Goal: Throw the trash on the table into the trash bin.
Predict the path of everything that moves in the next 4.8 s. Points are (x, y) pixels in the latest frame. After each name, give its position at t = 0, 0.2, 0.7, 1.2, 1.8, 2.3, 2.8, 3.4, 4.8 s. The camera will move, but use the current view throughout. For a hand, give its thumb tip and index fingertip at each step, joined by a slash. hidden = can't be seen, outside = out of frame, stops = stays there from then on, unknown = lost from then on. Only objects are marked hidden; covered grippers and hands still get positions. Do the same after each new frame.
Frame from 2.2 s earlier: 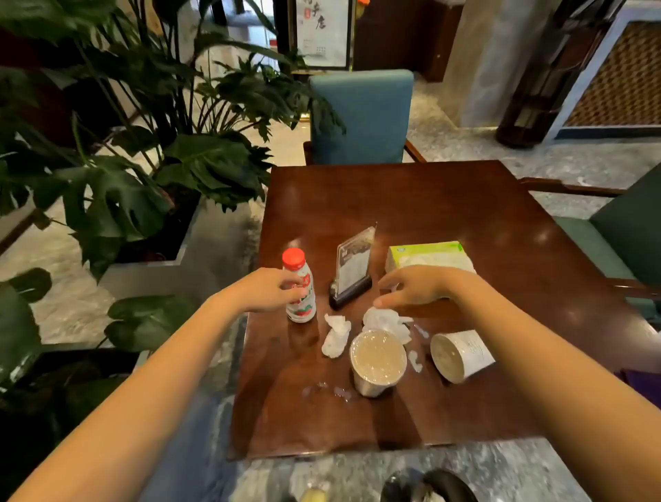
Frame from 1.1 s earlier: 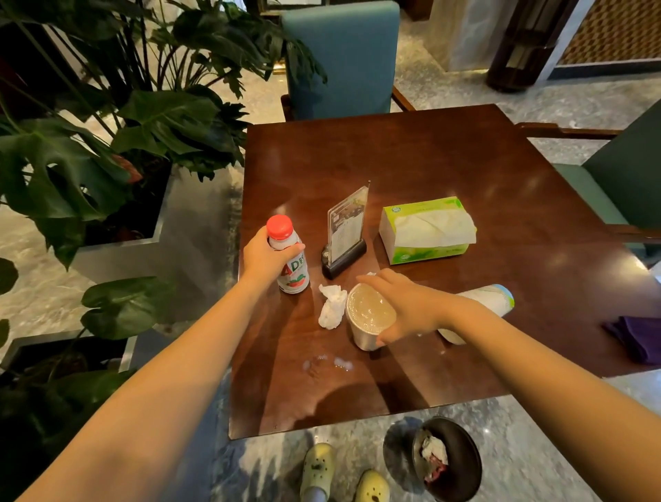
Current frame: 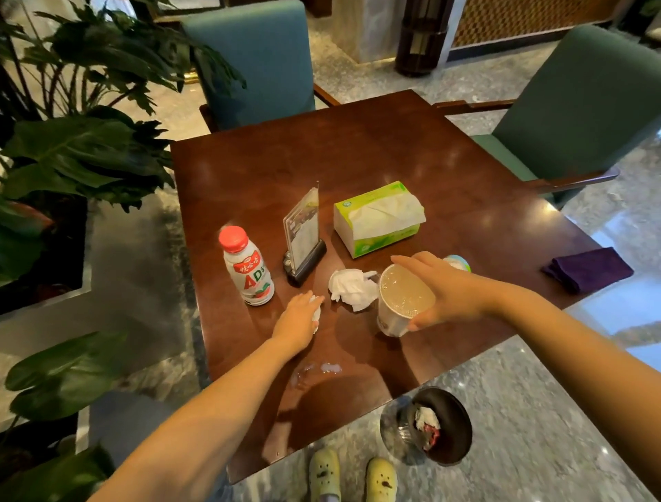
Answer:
white paper cup: (402, 300) (419, 309) (452, 328) (495, 338) (588, 387) (491, 425) (458, 433) (440, 430) (440, 430)
paper cup with blue-green base: (456, 266) (456, 266) (456, 266) (456, 266) (456, 266) (456, 266) (456, 266) (456, 266) (443, 274)
crumpled white tissue wad: (353, 288) (353, 288) (358, 286) (404, 291) (575, 385) (471, 418) (451, 418) hidden hidden
left hand: (314, 318)/(320, 293) (315, 306)/(324, 298) (358, 300)/(366, 277) (389, 292)/(393, 273) (544, 381)/(539, 361) (458, 418)/(453, 411) (444, 419)/(435, 414) (505, 416)/(506, 423) (457, 316)/(421, 274)
right hand: (405, 326)/(390, 252) (423, 336)/(407, 261) (453, 357)/(447, 277) (491, 360)/(507, 288) (567, 388)/(590, 370) (478, 434)/(510, 411) (452, 438)/(474, 420) (527, 427)/(522, 405) (448, 294)/(447, 248)

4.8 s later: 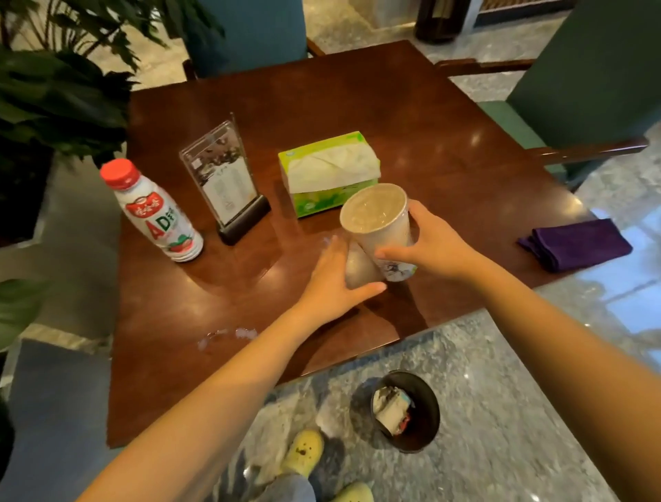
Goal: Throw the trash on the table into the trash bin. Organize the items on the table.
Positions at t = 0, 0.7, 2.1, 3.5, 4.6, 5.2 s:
white drink bottle with red cap: (156, 214) (156, 214) (156, 214) (156, 214) (187, 227) (191, 168)
acrylic menu stand: (224, 183) (224, 183) (224, 183) (224, 183) (238, 193) (246, 127)
paper cup with blue-green base: (380, 230) (508, 289) (425, 421) hidden hidden hidden
left hand: (388, 279)/(358, 230) (510, 329)/(494, 276) (465, 344)/(464, 295) (412, 144)/(401, 94) (152, 189)/(149, 162) (169, 119)/(156, 100)
right hand: (375, 250)/(385, 197) (512, 306)/(524, 264) (434, 404)/(459, 380) (468, 162)/(511, 89) (217, 152)/(207, 147) (235, 65)/(230, 63)

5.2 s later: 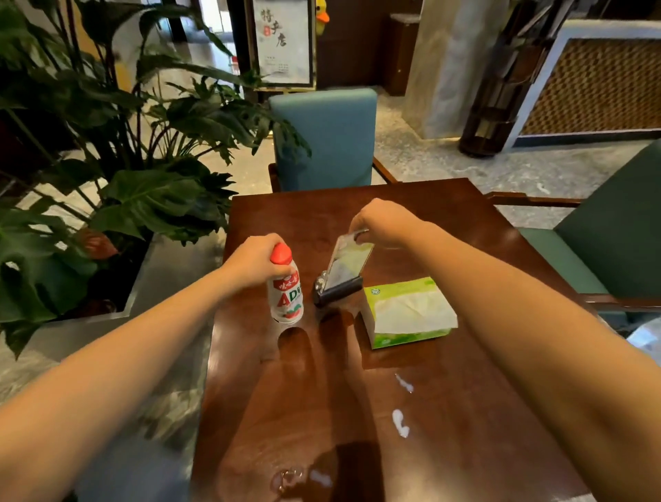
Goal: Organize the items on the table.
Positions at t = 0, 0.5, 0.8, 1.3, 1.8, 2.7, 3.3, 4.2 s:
white drink bottle with red cap: (285, 287) (378, 226) (449, 215) (534, 236) (551, 240) stops
acrylic menu stand: (345, 268) (473, 224) (547, 242) (593, 276) (593, 281) (598, 276) stops
left hand: (295, 270)/(286, 249) (402, 206)/(390, 189) (476, 199)/(466, 185) (564, 223)/(550, 209) (581, 229)/(569, 213) (423, 306)/(406, 267) (401, 325)/(397, 283) (401, 315)/(402, 281)
right hand: (357, 236)/(350, 230) (498, 193)/(487, 191) (577, 214)/(562, 215) (623, 248)/(608, 246) (619, 258)/(607, 254) (451, 312)/(430, 259) (427, 320)/(416, 284) (422, 312)/(422, 287)

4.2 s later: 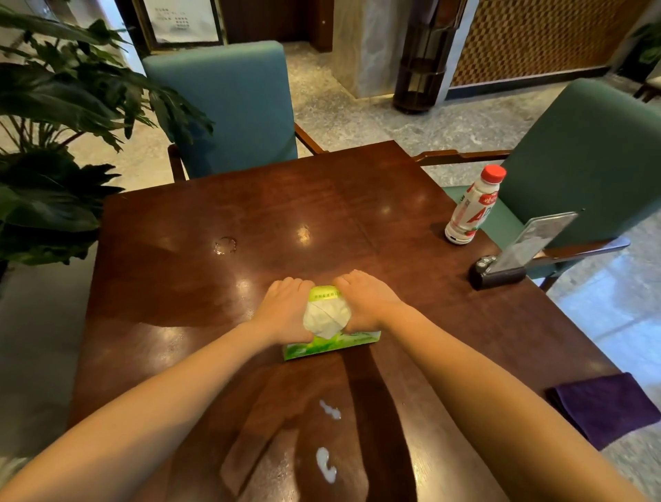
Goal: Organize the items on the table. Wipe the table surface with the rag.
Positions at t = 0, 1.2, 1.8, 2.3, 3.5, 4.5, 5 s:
green tissue pack: (327, 321) (554, 307) (562, 301) (553, 309) stops
purple rag: (604, 408) (604, 408) (604, 408) (604, 408) (626, 416) (458, 360) (292, 304)
left hand: (314, 334)/(313, 288) (551, 317)/(536, 277) (585, 344)/(556, 273) (638, 385)/(630, 332) (591, 402)/(585, 388) (413, 310)/(413, 299) (253, 280)/(259, 272)
right hand: (339, 325)/(338, 292) (567, 317)/(555, 264) (583, 330)/(585, 267) (634, 374)/(641, 325) (649, 387)/(633, 377) (517, 322)/(509, 311) (341, 271)/(341, 263)

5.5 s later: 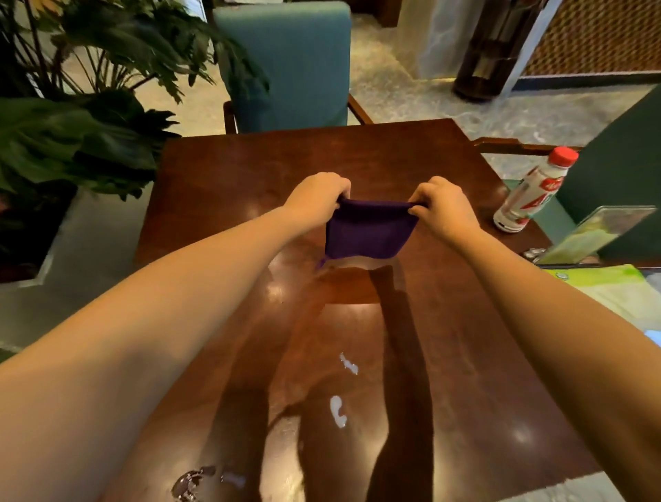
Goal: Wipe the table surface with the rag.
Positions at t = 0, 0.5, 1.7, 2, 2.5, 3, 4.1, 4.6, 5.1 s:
purple rag: (369, 230) (356, 269) (288, 238) (270, 248) (298, 195) (253, 220) (255, 237) (178, 271) (162, 354)
left hand: (333, 200)/(340, 200) (320, 277)/(330, 274) (205, 302)/(189, 274) (208, 295)/(189, 270) (235, 275)/(221, 246) (234, 275)/(217, 249) (179, 310)/(173, 279) (156, 367)/(146, 330) (134, 457)/(129, 416)
right hand: (412, 205)/(410, 201) (389, 290)/(389, 283) (255, 251)/(263, 223) (242, 268)/(242, 240) (267, 201)/(277, 182) (228, 234)/(222, 214) (216, 241)/(232, 216) (132, 285)/(141, 255) (110, 392)/(114, 349)

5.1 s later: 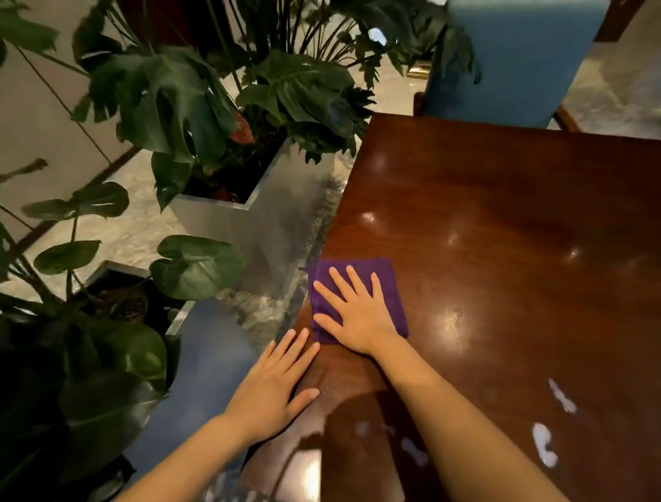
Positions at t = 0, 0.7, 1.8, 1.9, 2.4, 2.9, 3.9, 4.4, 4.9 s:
purple rag: (356, 300) (424, 268) (595, 419) (574, 433) outside (495, 364) (431, 488) outside (348, 401)
left hand: (321, 383)/(317, 343) (369, 331)/(358, 286) (400, 312)/(394, 276) (399, 315)/(393, 279) (360, 347)/(355, 308) (321, 419)/(303, 363) (309, 495)/(279, 415) (314, 483)/(289, 415) (293, 488)/(276, 433)
right hand: (313, 314)/(316, 279) (385, 271)/(393, 242) (550, 395)/(552, 356) (532, 415)/(534, 370) (401, 500)/(405, 448) (448, 374)/(450, 331) outside/(373, 466) outside/(416, 445) (301, 420)/(305, 366)

